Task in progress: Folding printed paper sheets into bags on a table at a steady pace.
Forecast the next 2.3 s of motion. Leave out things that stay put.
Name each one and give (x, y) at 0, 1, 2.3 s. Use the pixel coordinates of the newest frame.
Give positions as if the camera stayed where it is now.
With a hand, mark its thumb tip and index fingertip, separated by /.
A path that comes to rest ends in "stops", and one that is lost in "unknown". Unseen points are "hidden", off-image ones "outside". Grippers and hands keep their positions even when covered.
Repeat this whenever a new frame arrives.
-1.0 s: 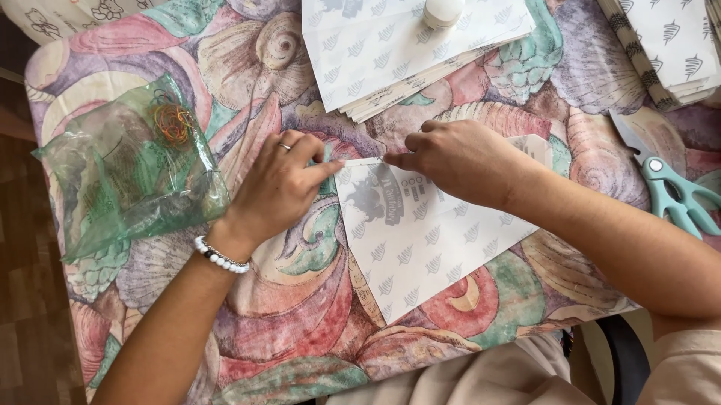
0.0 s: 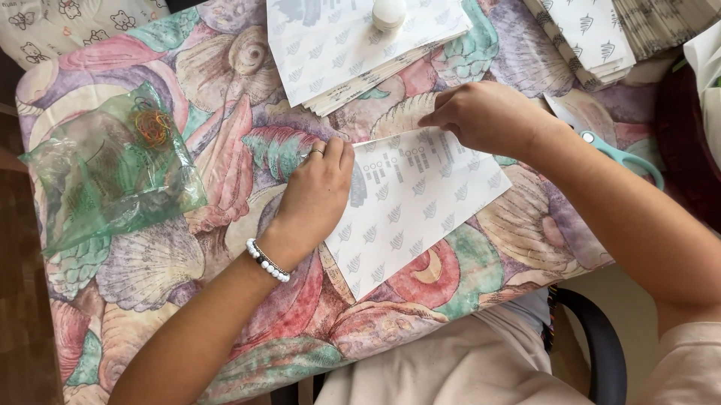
left hand: (338, 172)/(345, 147) (336, 179)/(364, 146) (369, 173)/(380, 142)
right hand: (442, 124)/(424, 128) (447, 140)/(412, 144) (471, 144)/(454, 142)

